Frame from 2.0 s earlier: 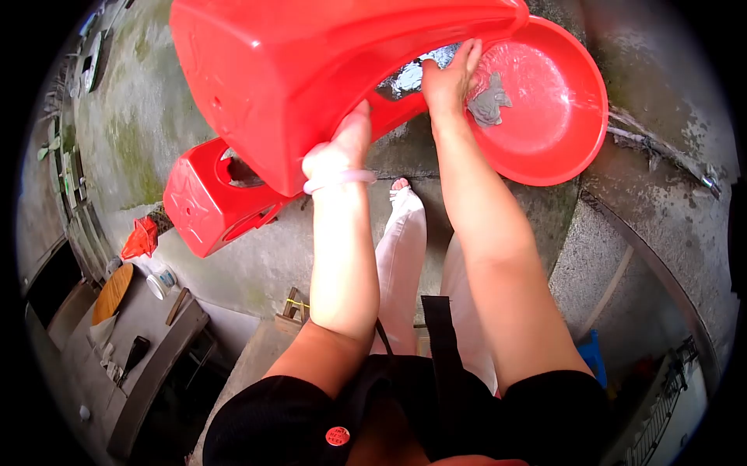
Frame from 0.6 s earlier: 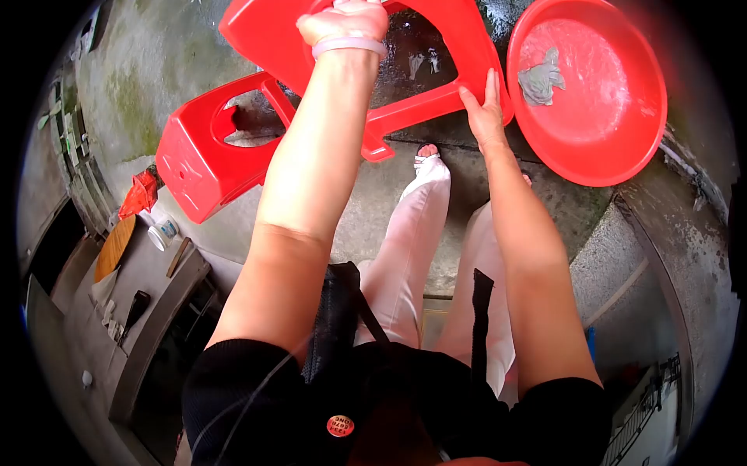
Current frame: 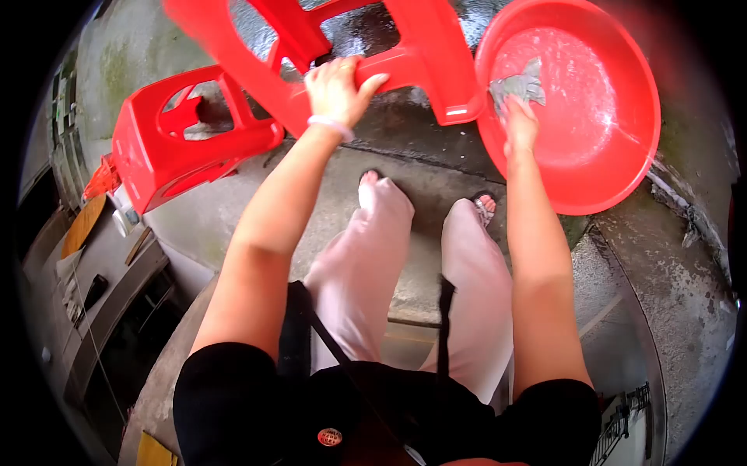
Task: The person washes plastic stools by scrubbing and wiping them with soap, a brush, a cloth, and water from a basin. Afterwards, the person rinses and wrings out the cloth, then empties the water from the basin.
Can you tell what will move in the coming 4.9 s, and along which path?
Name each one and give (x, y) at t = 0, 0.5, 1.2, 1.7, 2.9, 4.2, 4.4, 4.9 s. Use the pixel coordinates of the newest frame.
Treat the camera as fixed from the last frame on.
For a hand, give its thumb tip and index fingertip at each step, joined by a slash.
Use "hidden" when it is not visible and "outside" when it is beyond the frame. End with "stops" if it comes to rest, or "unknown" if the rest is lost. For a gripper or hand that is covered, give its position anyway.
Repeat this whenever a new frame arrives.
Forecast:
red plastic stool: (338, 41) (344, 52) (345, 49) (337, 50) (346, 51) (346, 58) (347, 63) (308, 46)
grey-green cloth: (518, 87) (519, 84) (464, 41) (450, 54) (434, 31) (569, 107) (541, 129) (542, 136)
left hand: (384, 79)/(357, 61) (391, 94)/(366, 77) (376, 82)/(351, 66) (364, 77)/(339, 63) (368, 77)/(343, 64) (358, 102)/(339, 67) (360, 115)/(344, 80) (321, 91)/(312, 70)
right hand: (508, 97)/(508, 93) (526, 85)/(530, 85) (433, 39)/(429, 36) (427, 68)/(407, 58) (393, 43)/(394, 40) (585, 108)/(591, 100) (557, 154)/(564, 140) (555, 159)/(555, 148)

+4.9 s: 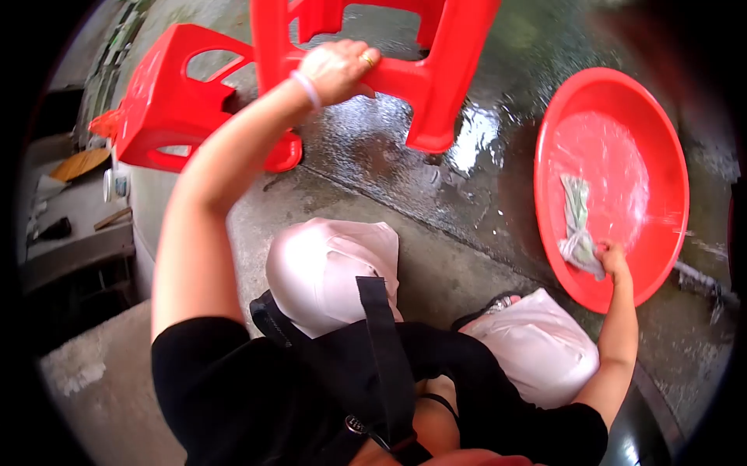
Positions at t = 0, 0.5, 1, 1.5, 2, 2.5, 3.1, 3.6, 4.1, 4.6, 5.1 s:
red plastic stool: (373, 41) (323, 66) (316, 48) (349, 49) stops
grey-green cloth: (578, 230) (578, 230) (600, 194) (592, 219) (583, 193) (597, 207) (581, 185) (620, 178) (586, 193) (624, 229) (587, 202)
left hand: (371, 92)/(372, 60) (347, 132)/(344, 118) (420, 180)/(419, 154) (587, 184)/(574, 175) (581, 148)/(587, 165) (602, 194)/(601, 192) (583, 154)/(590, 174) (607, 145)/(609, 143) (579, 171)/(573, 174) (596, 187)/(581, 203) (586, 197)/(589, 194)
right hand: (596, 253)/(596, 242) (592, 254)/(595, 240) (633, 229)/(632, 213) (614, 235)/(623, 245) (603, 190)/(595, 185) (614, 203)/(611, 205) (583, 210)/(581, 197) (623, 232)/(626, 223) (564, 216)/(564, 206) (629, 233)/(625, 226) (618, 213)/(602, 198)

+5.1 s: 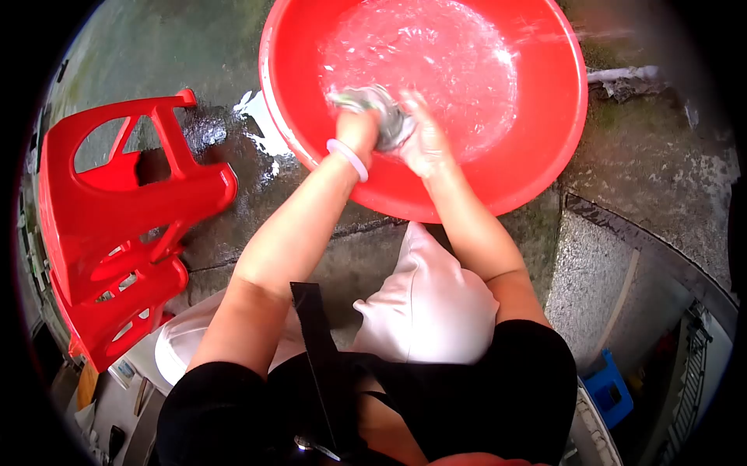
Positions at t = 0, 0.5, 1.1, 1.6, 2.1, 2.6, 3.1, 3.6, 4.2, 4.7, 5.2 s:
grey-green cloth: (379, 114) (513, 53) (308, 161) outside (510, 86) (339, 114) (495, 10) (420, 80) (387, 125) (375, 123) (401, 88)
red plastic basin: (423, 84) (420, 92) (404, 67) (398, 54) (390, 63) (393, 61) (387, 61) (414, 79) (420, 78) stops
left hand: (378, 110)/(384, 100) (294, 103)/(263, 76) (264, 100)/(272, 98) (284, 89)/(288, 92) (285, 91)/(288, 95) (284, 92)/(286, 95) (286, 92)/(288, 99) (288, 92)/(283, 103) (365, 81)/(385, 93) (368, 82)/(385, 89) (268, 52)/(284, 61)
right hand: (412, 94)/(398, 92) (526, 85)/(520, 52) (310, 178)/(308, 144) outside (504, 99)/(512, 81) (333, 99)/(329, 102) (486, 8)/(491, 2) (474, 78)/(475, 63) (371, 112)/(370, 92) (360, 85)/(358, 74) (523, 91)/(534, 97)

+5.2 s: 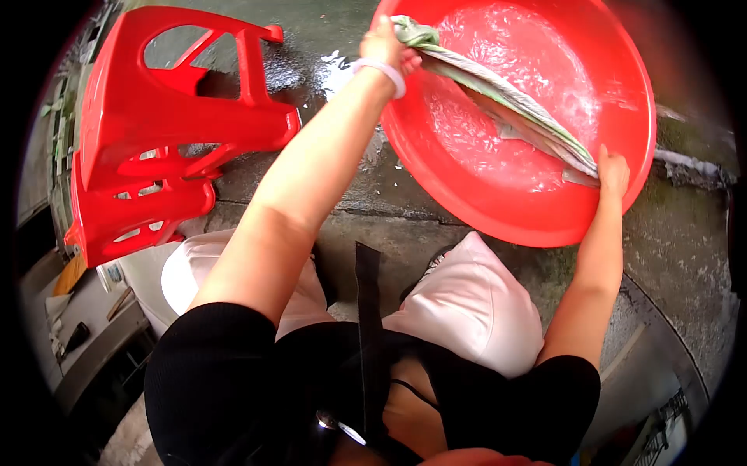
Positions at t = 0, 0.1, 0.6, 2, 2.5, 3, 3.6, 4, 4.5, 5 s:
grey-green cloth: (496, 99) (497, 102) (485, 116) (458, 105) (458, 114) (534, 98) (454, 125) (487, 124) (397, 78) (284, 46)
red plastic basin: (514, 107) (514, 107) (514, 107) (514, 107) (514, 107) (514, 107) (514, 107) (514, 107) (514, 107) (527, 85)
left hand: (390, 17)/(398, 32) (401, 16)/(391, 23) (466, 109)/(460, 117) (433, 56)/(446, 58) (471, 78)/(468, 76) (551, 110)/(554, 69) (535, 69)/(527, 91) (537, 131)/(523, 128) (519, 111)/(506, 110) (234, 34)/(256, 33)
right hand: (596, 143)/(604, 152) (585, 148)/(594, 142) (504, 129)/(508, 116) (711, 174)/(715, 160) unknown

